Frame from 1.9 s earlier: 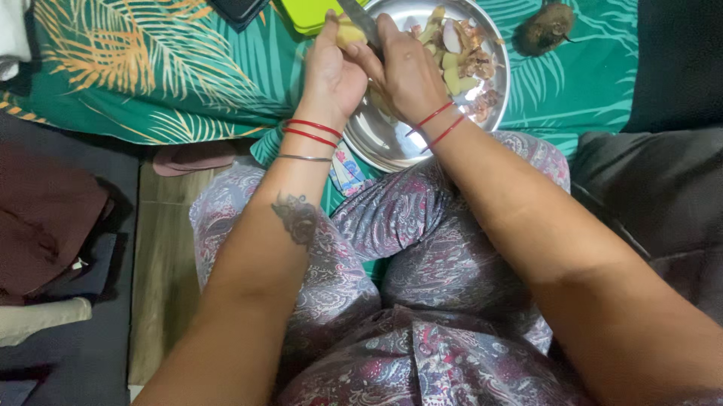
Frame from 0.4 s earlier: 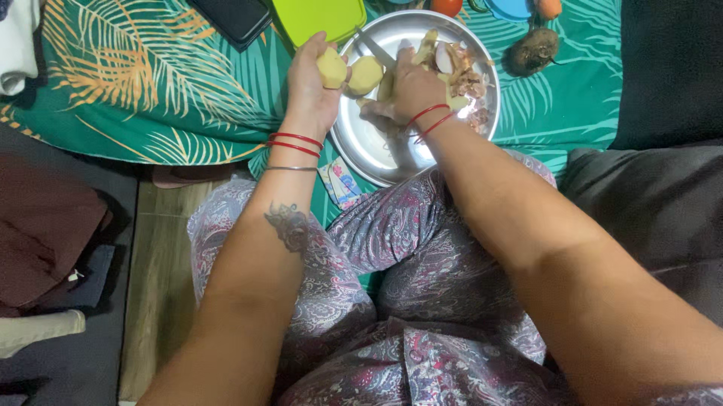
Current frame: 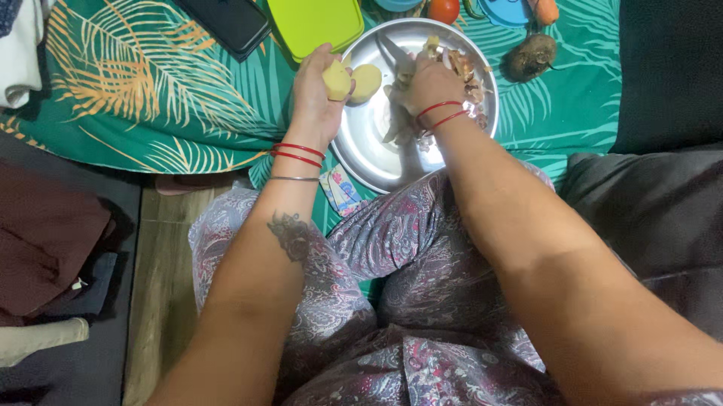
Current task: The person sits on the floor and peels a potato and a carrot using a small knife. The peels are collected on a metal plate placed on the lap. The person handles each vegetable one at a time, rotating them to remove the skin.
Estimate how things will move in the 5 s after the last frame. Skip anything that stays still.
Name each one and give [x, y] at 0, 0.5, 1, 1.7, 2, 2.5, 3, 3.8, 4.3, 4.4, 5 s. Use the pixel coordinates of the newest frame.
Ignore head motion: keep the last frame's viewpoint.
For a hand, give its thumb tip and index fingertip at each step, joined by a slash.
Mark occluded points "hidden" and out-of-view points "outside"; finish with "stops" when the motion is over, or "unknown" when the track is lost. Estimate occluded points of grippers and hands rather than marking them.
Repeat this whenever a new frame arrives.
small kitchen knife: [395, 53] [374, 65] [354, 67] [375, 36] [377, 37] [407, 14] [458, 5] outside outside outside [418, 31]
peeled potato piece: [337, 80] [339, 84] [339, 85] [358, 80] [360, 81] [363, 88] hidden hidden hidden hidden hidden
peeled potato piece: [365, 82] [365, 82] [360, 96] [373, 59] [374, 56] [389, 58] stops
carrot: [544, 10] [544, 10] [544, 10] [544, 10] [544, 10] [544, 10] [544, 10] outside [487, 1] [477, 8] [392, 69]
left hand: [325, 54]/[329, 43] [328, 57]/[332, 49] [326, 53]/[331, 53] [367, 95]/[347, 43] [369, 96]/[352, 49] [375, 102]/[368, 59] [380, 99]/[374, 63] [400, 94]/[391, 55] [403, 84]/[396, 52] [405, 78]/[399, 50] [385, 67]/[395, 58]
right hand: [391, 92]/[422, 69] [384, 86]/[395, 71] [352, 115]/[369, 76] [370, 83]/[391, 44] [374, 78]/[396, 46] [395, 36]/[414, 16] [440, 2]/[462, 1] outside outside outside [406, 50]/[410, 50]

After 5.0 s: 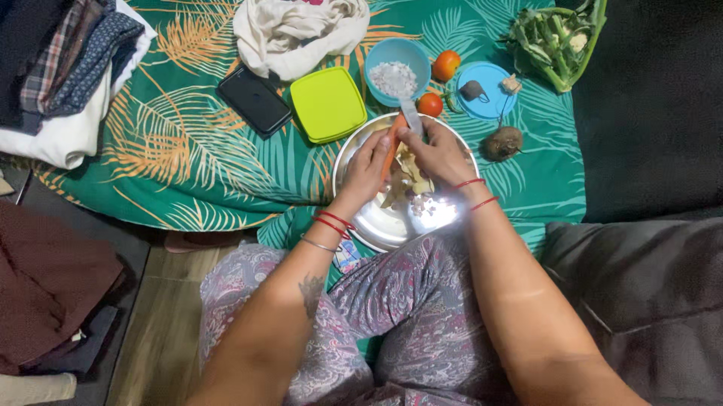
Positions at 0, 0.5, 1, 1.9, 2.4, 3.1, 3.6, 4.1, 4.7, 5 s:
small kitchen knife: [411, 116] [410, 115] [395, 120] [386, 136] [377, 123] [359, 124] [389, 134] [423, 128] [400, 97] [395, 104]
carrot: [392, 144] [395, 154] [390, 160] [358, 144] [359, 140] [354, 141] [352, 144] [367, 156] [376, 167] [375, 171]
carrot end piece: hidden hidden hidden hidden hidden hidden [404, 130] [415, 156] [429, 185] [429, 185]
left hand: [385, 141]/[393, 134] [384, 154]/[388, 142] [382, 158]/[384, 143] [349, 137]/[360, 126] [346, 130]/[359, 126] [341, 132]/[352, 125] [345, 136]/[353, 126] [361, 142]/[369, 127] [373, 147]/[385, 130] [372, 151]/[389, 136]
right hand: [402, 129]/[405, 129] [409, 132]/[411, 150] [406, 136]/[410, 146] [391, 174]/[399, 158] [369, 161]/[394, 143] [367, 154]/[392, 154] [401, 143]/[405, 154] [436, 131]/[444, 148] [403, 118]/[401, 130] [406, 120]/[405, 140]

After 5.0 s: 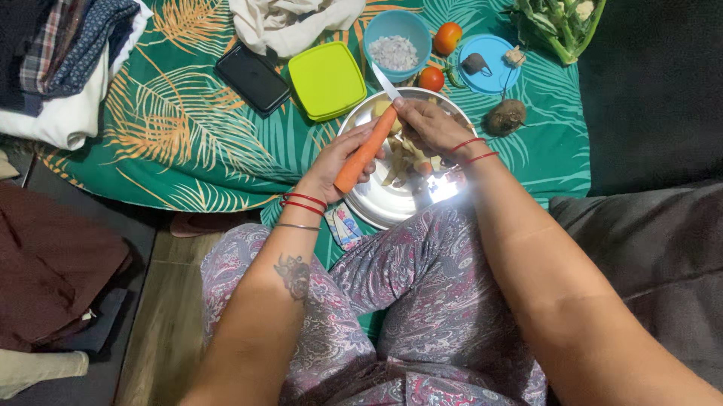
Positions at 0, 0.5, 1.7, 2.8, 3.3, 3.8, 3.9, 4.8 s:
small kitchen knife: [386, 85] [386, 79] [367, 97] [353, 113] [342, 128] [339, 132] [337, 134] [327, 142]
carrot: [366, 149] [367, 148] [363, 143] [361, 138] [356, 137] [356, 136] [356, 135] [350, 127]
left hand: [365, 133]/[381, 119] [363, 129]/[382, 118] [358, 128]/[375, 121] [353, 123]/[367, 121] [345, 124]/[363, 123] [346, 117]/[362, 112] [346, 117]/[362, 116] [344, 111]/[360, 101]
right hand: [397, 101]/[398, 122] [397, 99]/[399, 121] [380, 118]/[389, 132] [368, 133]/[377, 141] [358, 147]/[372, 153] [354, 151]/[371, 155] [355, 150]/[369, 156] [342, 174]/[361, 152]

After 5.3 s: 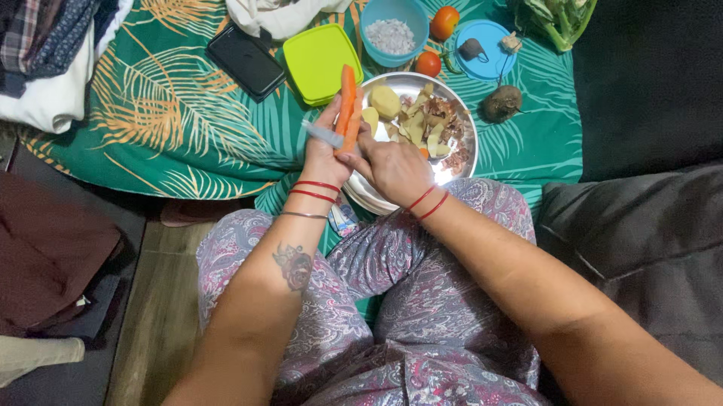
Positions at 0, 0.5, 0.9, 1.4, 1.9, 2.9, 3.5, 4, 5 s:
small kitchen knife: [325, 134] [382, 84] [404, 71] [405, 53] [394, 57] [366, 80] [350, 96] [339, 111] [319, 131]
carrot: [346, 107] [348, 117] [367, 118] [371, 123] [368, 125] [364, 122] [359, 118] [358, 114] [346, 103]
left hand: [337, 98]/[352, 91] [338, 108]/[350, 92] [357, 106]/[372, 104] [363, 110]/[378, 114] [360, 110]/[377, 112] [353, 108]/[372, 110] [349, 108]/[362, 107] [344, 107]/[358, 103] [334, 99]/[352, 95]
right hand: [343, 158]/[360, 139] [397, 114]/[400, 133] [413, 92]/[412, 112] [411, 74]/[404, 100] [405, 81]/[405, 100] [382, 101]/[384, 117] [365, 122]/[381, 132] [355, 134]/[370, 138] [340, 151]/[357, 146]

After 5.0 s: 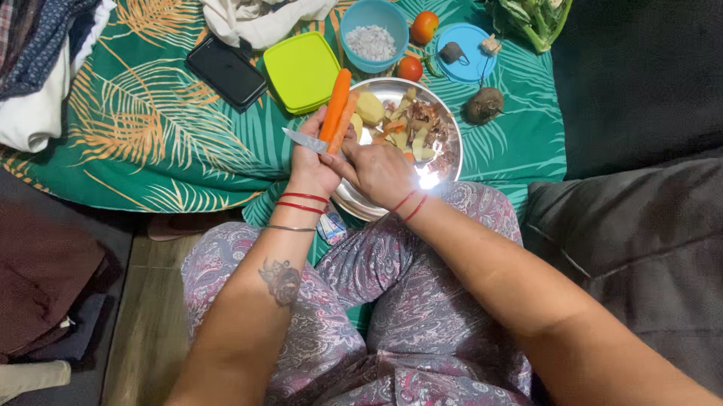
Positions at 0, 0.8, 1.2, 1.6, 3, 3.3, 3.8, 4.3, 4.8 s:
small kitchen knife: [307, 141] [403, 72] [407, 55] [383, 67] [334, 112] [325, 120] [314, 131] [306, 137] [380, 103]
carrot: [334, 112] [355, 120] [365, 127] [358, 129] [349, 122] [346, 121] [342, 117] [337, 106] [345, 116]
left hand: [322, 108]/[340, 103] [342, 109]/[364, 103] [353, 112]/[375, 114] [350, 111]/[372, 115] [338, 114]/[355, 97] [332, 112]/[350, 96] [331, 105]/[348, 93] [322, 102]/[339, 89] [334, 108]/[353, 99]
right hand: [328, 161]/[346, 155] [406, 96]/[405, 111] [407, 84]/[404, 102] [394, 92]/[401, 107] [350, 133]/[364, 143] [342, 140]/[357, 149] [333, 152]/[347, 149] [325, 157]/[351, 152] [404, 109]/[404, 144]

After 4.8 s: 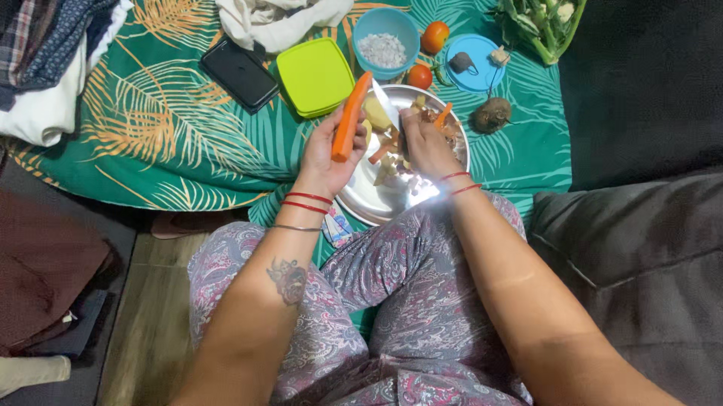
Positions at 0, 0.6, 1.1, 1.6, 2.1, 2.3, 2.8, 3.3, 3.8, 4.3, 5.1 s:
small kitchen knife: [385, 105] [417, 58] [398, 73] [364, 90] [361, 94] [352, 100] [344, 105] [332, 121] [325, 125] [318, 133] [422, 63]
carrot: [350, 117] [372, 129] [368, 133] [364, 127] [360, 127] [358, 127] [355, 121] [353, 123] [350, 115] [342, 107] [378, 117]
left hand: [340, 109]/[359, 100] [361, 118]/[379, 117] [358, 120]/[377, 120] [356, 114]/[372, 115] [351, 114]/[366, 114] [350, 116]/[368, 104] [342, 115]/[360, 104] [338, 116]/[357, 101] [337, 108]/[355, 95] [331, 106]/[349, 92] [363, 114]/[379, 112]
right hand: [409, 111]/[408, 146] [418, 88]/[413, 109] [407, 94]/[410, 112] [383, 107]/[389, 123] [370, 120]/[384, 131] [365, 122]/[381, 137] [357, 131]/[366, 136] [350, 141]/[361, 150] [333, 161]/[355, 142] [336, 155]/[359, 159] [415, 86]/[414, 75]

